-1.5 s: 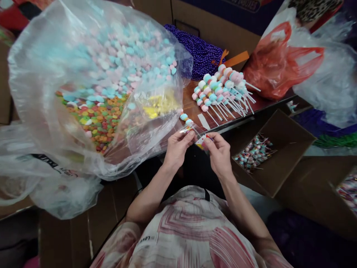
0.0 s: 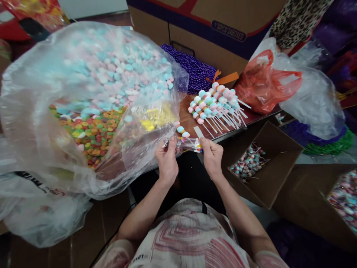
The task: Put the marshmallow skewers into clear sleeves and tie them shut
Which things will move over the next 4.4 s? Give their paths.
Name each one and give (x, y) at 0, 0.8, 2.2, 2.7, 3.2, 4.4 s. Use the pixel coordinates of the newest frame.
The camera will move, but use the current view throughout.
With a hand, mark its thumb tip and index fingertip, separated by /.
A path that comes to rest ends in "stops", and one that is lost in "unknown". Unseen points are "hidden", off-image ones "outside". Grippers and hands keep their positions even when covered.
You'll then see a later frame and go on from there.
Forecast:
clear printed sleeve: (187, 145) (172, 130) (182, 142) (177, 140) (164, 134) (120, 104)
marshmallow skewer: hidden hidden (183, 143) (177, 139) (164, 135) (120, 104)
large clear bag of marshmallows and candies: (95, 108) (95, 108) (95, 108) (95, 108) (95, 108) (70, 89)
left hand: (175, 135)/(174, 143) (157, 124)/(159, 132) (182, 135)/(182, 138) (180, 140)/(186, 140) (170, 146)/(175, 143) (109, 116)/(116, 105)
right hand: (202, 136)/(204, 152) (221, 125)/(219, 128) (198, 155)/(197, 160) unknown

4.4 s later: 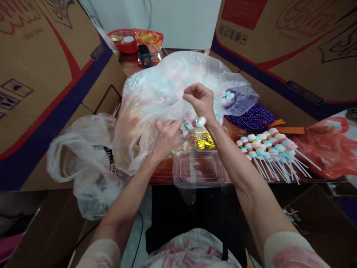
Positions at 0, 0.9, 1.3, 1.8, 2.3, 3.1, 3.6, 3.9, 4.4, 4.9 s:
clear printed sleeve: (191, 125) (184, 115) (181, 111) (198, 132) (199, 140) (222, 153) (230, 166) (245, 178) (271, 199) (279, 256)
marshmallow skewer: (191, 125) (184, 115) (181, 111) (198, 132) (199, 140) (222, 153) (230, 166) (245, 178) (271, 199) (279, 256)
gold twist tie: hidden hidden hidden hidden (223, 140) (218, 165) (224, 180) (235, 190) (262, 211) (293, 248)
left hand: (179, 131)/(187, 124) (169, 105)/(171, 107) (175, 118)/(178, 113) (193, 140)/(191, 142) (197, 149)/(190, 150) (219, 164)/(212, 167) (229, 178)/(221, 179) (237, 191)/(234, 186) (275, 221)/(258, 211) (292, 230)/(284, 244)
right hand: (183, 95)/(185, 94) (211, 96)/(215, 89) (229, 116)/(226, 109) (217, 141)/(214, 142) (222, 138)/(224, 140) (218, 167)/(217, 169) (226, 179)/(228, 184) (238, 189)/(239, 193) (264, 219)/(250, 210) (292, 248)/(285, 251)

